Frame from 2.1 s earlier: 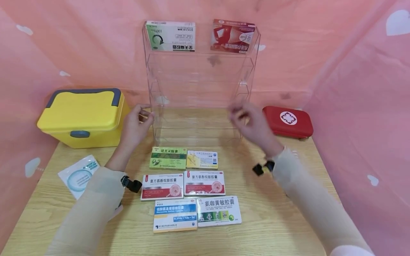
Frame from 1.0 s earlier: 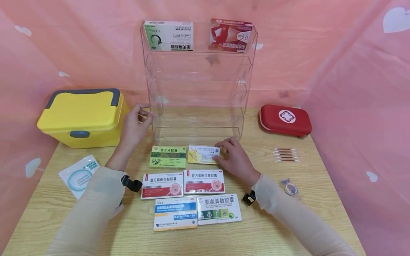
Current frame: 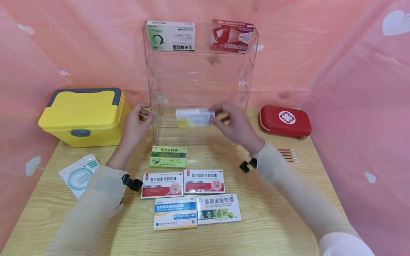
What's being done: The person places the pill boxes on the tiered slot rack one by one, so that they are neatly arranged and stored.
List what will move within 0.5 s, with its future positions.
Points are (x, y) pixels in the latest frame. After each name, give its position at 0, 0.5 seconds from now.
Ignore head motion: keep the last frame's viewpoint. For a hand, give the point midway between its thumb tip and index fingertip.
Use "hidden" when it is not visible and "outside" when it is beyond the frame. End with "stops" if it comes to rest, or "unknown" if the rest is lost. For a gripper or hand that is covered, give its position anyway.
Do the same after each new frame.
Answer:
small white and yellow pill box: (195, 117) (171, 50)
right hand: (216, 116) (192, 48)

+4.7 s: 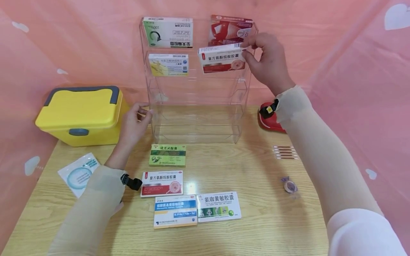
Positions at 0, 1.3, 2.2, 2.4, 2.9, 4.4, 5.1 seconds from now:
white pill box with green pictures: (218, 206) (218, 206) (218, 206) (218, 206) (221, 186) (172, 85) (173, 90)
right hand: (249, 48) (254, 63) (240, 200) (239, 199) (244, 181) (195, 76) (200, 87)

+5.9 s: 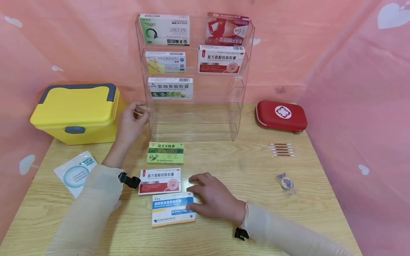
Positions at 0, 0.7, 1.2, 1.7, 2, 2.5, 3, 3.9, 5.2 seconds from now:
white and blue pill box with orange stripe: (174, 209) (174, 208) (172, 214) (181, 183) (214, 90) (215, 84) stops
lime green pill box: (165, 153) (165, 153) (165, 153) (165, 153) (165, 153) (165, 153) (165, 153) (165, 153) (179, 111)
right hand: (194, 199) (195, 200) (194, 207) (209, 182) (241, 94) (238, 81) (238, 84) (185, 148) (202, 113)

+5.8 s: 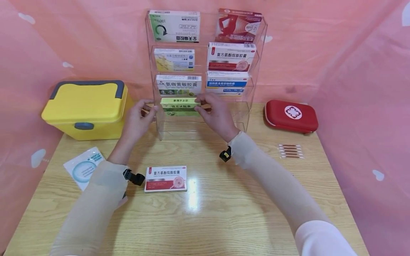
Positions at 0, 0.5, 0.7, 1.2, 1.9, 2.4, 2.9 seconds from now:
white and red pill box: (166, 178) (166, 178) (166, 178) (166, 178) (172, 161) (170, 163) (229, 94)
right hand: (202, 105) (203, 107) (205, 121) (190, 173) (195, 158) (196, 161) (254, 95)

